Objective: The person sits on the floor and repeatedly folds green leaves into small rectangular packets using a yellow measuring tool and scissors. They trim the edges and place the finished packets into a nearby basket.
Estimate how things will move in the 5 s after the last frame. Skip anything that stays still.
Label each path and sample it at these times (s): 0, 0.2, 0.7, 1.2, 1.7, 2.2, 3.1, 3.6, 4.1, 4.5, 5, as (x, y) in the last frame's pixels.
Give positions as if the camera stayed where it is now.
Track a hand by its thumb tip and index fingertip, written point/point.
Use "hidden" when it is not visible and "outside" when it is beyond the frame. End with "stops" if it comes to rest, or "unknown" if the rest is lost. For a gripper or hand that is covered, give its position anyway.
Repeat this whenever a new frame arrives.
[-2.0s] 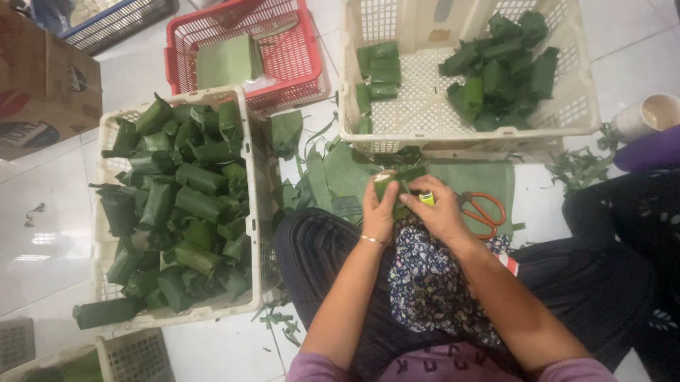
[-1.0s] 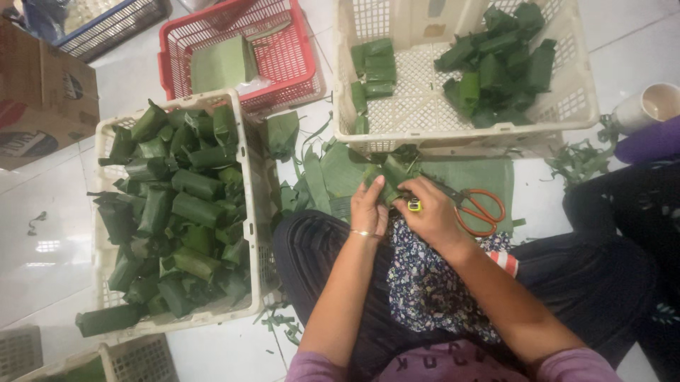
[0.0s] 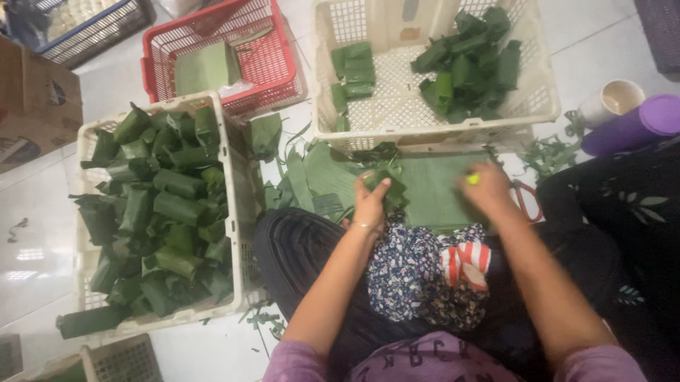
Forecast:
yellow stapler: (472, 179) (435, 187) (473, 198) (459, 201) (410, 196) (422, 198) (448, 204) (437, 176) (444, 176) (415, 204) (416, 189)
small leaf-wrapped roll: (380, 185) (410, 178) (454, 191) (435, 180) hidden hidden hidden hidden hidden hidden hidden
banana leaf wrapper sheet: (436, 188) (436, 188) (436, 188) (418, 180) (389, 169) (383, 167) (387, 191) (399, 215) (401, 217) (393, 212) (391, 211)
left hand: (387, 179)/(374, 169) (416, 173)/(400, 165) (424, 198)/(400, 190) (405, 187)/(400, 179) (372, 179)/(369, 159) (389, 188)/(378, 167) (401, 195)/(388, 170) (409, 220)/(390, 187) (411, 219)/(390, 184) (401, 211)/(376, 175) (408, 213)/(393, 182)
right hand: (455, 181)/(466, 169) (415, 193)/(426, 170) (448, 184)/(453, 184) (433, 177)/(441, 177) (391, 195)/(394, 186) (394, 195)/(394, 170) (420, 198)/(422, 172) (407, 190)/(410, 176) (416, 182)/(412, 176) (401, 194)/(395, 180) (397, 188)/(400, 177)

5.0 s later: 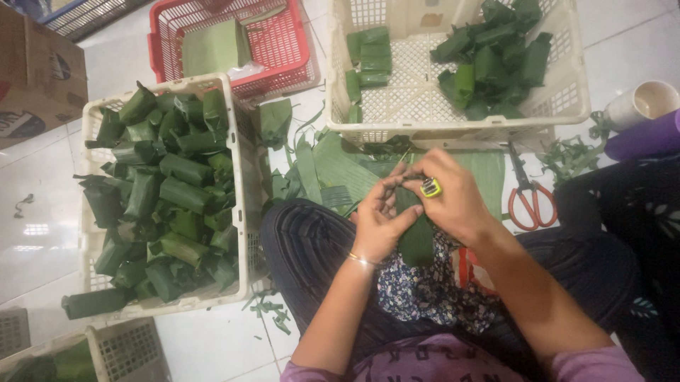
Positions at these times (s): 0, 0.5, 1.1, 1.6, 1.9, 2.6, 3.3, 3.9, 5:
yellow stapler: (430, 188) (459, 186) (468, 179) (428, 171) (450, 168) (425, 219) (460, 228) (496, 157) (513, 215)
orange-handled scissors: (526, 191) (526, 191) (526, 191) (526, 191) (526, 191) (526, 191) (526, 191) (526, 191) (492, 205)
banana leaf wrapper sheet: (414, 223) (423, 216) (407, 182) (408, 209) (411, 221) (409, 226) (425, 228) (419, 219) (385, 227)
left hand: (420, 211)/(406, 178) (435, 212)/(427, 175) (388, 203)/(373, 180) (389, 188)/(401, 182) (389, 193)/(408, 195) (388, 185)/(400, 185) (418, 202)/(425, 194) (381, 191)/(413, 187) (385, 202)/(397, 197)
right hand: (410, 185)/(414, 174) (452, 156)/(446, 170) (436, 175)/(433, 164) (407, 184)/(407, 173) (430, 197)/(419, 191) (406, 216)/(400, 198) (485, 248)/(451, 217) (484, 161)/(492, 156) (480, 225)/(495, 211)

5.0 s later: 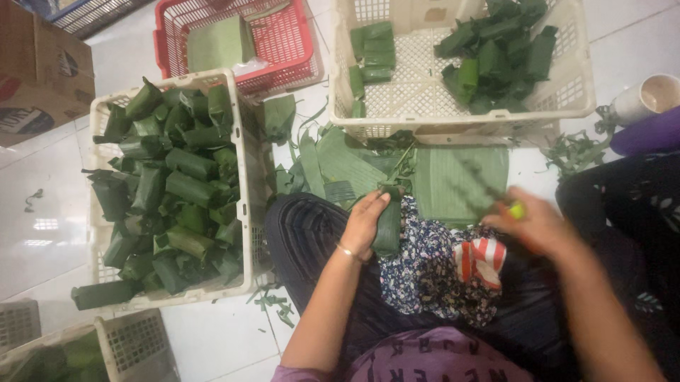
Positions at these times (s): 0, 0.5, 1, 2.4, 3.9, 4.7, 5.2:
yellow stapler: (516, 210) (445, 219) (437, 211) (516, 183) (387, 163) (406, 155) (430, 158)
orange-handled scissors: (495, 199) (440, 227) (429, 210) (504, 183) (513, 183) stops
banana leaf wrapper sheet: (388, 222) (382, 233) (380, 214) (392, 205) hidden hidden hidden
torn dark leaf piece: hidden hidden hidden (347, 164) (344, 154) (368, 146) (397, 132)
left hand: (388, 197)/(400, 192) (389, 202)/(394, 206) (369, 192)/(372, 180) (406, 216)/(399, 192) (300, 135)/(300, 133) (350, 144)/(367, 140) (351, 164)/(334, 144)
right hand: (483, 220)/(498, 207) (421, 244)/(438, 218) (418, 225)/(428, 209) (500, 197)/(518, 181) (392, 170)/(386, 157) (386, 158)/(396, 147) (401, 161)/(402, 144)

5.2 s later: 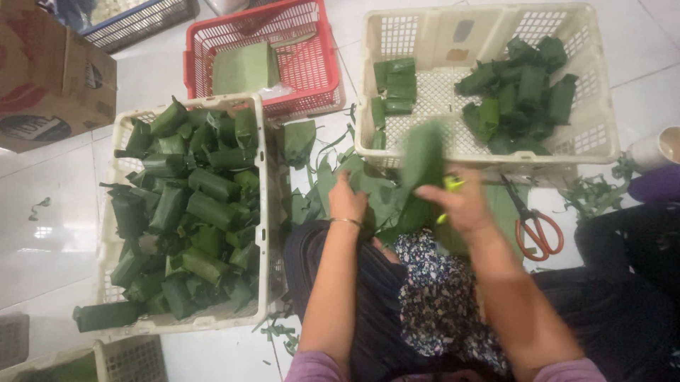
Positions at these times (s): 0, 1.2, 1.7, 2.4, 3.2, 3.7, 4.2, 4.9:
yellow stapler: (450, 191) (397, 129) (462, 144) (455, 226) (445, 230) (500, 212) (507, 241) (521, 247)
small leaf-wrapped roll: (398, 106) (403, 110) (427, 142) (409, 198) (411, 205) (468, 201) (491, 207) (523, 208)
torn dark leaf piece: (422, 164) hidden (420, 198) (435, 183) hidden hidden hidden hidden
pale green leaf sheet: hidden hidden hidden (503, 215) (503, 215) (503, 215) (503, 215) (488, 211)
left hand: (365, 190)/(349, 169) (420, 220)/(418, 209) (402, 197)/(399, 199) (414, 199)/(407, 183) (418, 221)/(408, 196) (433, 196)/(428, 199) (448, 229)/(436, 212) (463, 225)/(456, 219)
right hand: (422, 193)/(422, 175) (405, 133)/(399, 120) (440, 156)/(440, 139) (433, 217)/(426, 207) (418, 232)/(428, 205) (471, 203)/(479, 193) (494, 208)/(505, 206) (524, 202)/(528, 205)

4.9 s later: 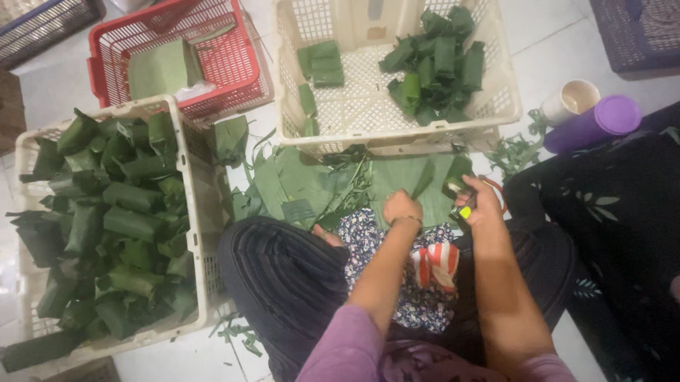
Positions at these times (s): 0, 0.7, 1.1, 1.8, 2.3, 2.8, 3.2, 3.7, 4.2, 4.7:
yellow stapler: (463, 212) (463, 202) (459, 202) (452, 197) (454, 196) (428, 204) (394, 212) (409, 217) (396, 224) (399, 224)
small leaf-wrapped roll: (458, 176) (447, 176) (442, 179) (430, 182) (428, 178) (398, 193) hidden hidden hidden hidden
pale green leaf sheet: (409, 186) (323, 194) (314, 195) stops
banana leaf wrapper sheet: hidden (407, 190) (407, 190) (402, 184) (397, 195) (386, 192) (354, 187) (358, 193) (363, 178) (362, 189)
left hand: (412, 200)/(405, 194) (330, 184)/(309, 158) (389, 201)/(368, 174) (387, 185)/(380, 181) (376, 192)/(375, 192) (364, 195)/(365, 190) (353, 190)/(363, 184) (370, 205)/(346, 173) (352, 211)/(356, 182) (371, 206)/(360, 184)
right hand: (461, 170)/(465, 172) (448, 176)/(457, 165) (444, 179)/(451, 166) (432, 182)/(440, 170) (430, 184)/(445, 167) (402, 200)/(409, 179) (373, 211)/(373, 188) (386, 210)/(371, 196) (364, 229)/(372, 193) (374, 221)/(382, 191)

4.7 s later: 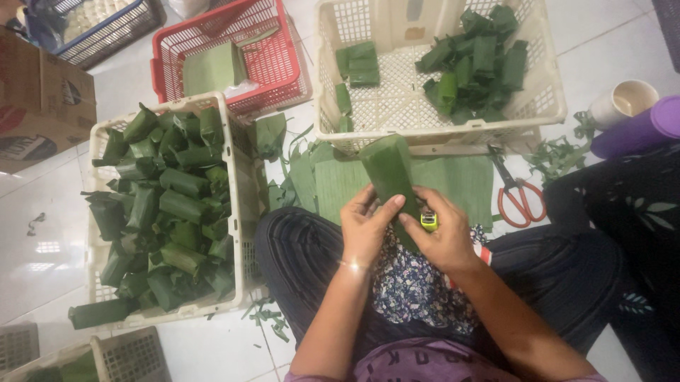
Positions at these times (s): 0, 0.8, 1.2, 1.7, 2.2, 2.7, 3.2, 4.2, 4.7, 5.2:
yellow stapler: (428, 221) (430, 225) (436, 225) (437, 194) (451, 189) (420, 219) (427, 199) (457, 194) (422, 184) (439, 180)
banana leaf wrapper sheet: (392, 186) (398, 197) (398, 205) (407, 235) (416, 245) (411, 243) (409, 237) (413, 210) (405, 224) (406, 227)
left hand: (400, 201)/(391, 180) (403, 203)/(394, 186) (402, 207)/(389, 183) (412, 232)/(401, 201) (419, 241)/(401, 203) (408, 230)/(387, 190) (412, 227)/(402, 196) (386, 218)/(381, 199) (386, 203)/(395, 196) (381, 197)/(401, 198)
right hand: (403, 216)/(413, 187) (403, 222)/(414, 195) (403, 231)/(413, 207) (407, 197)/(410, 191) (432, 207)/(422, 204) (405, 212)/(403, 199) (403, 193)/(404, 186) (429, 201)/(428, 190) (401, 197)/(401, 186) (409, 191)/(405, 186)

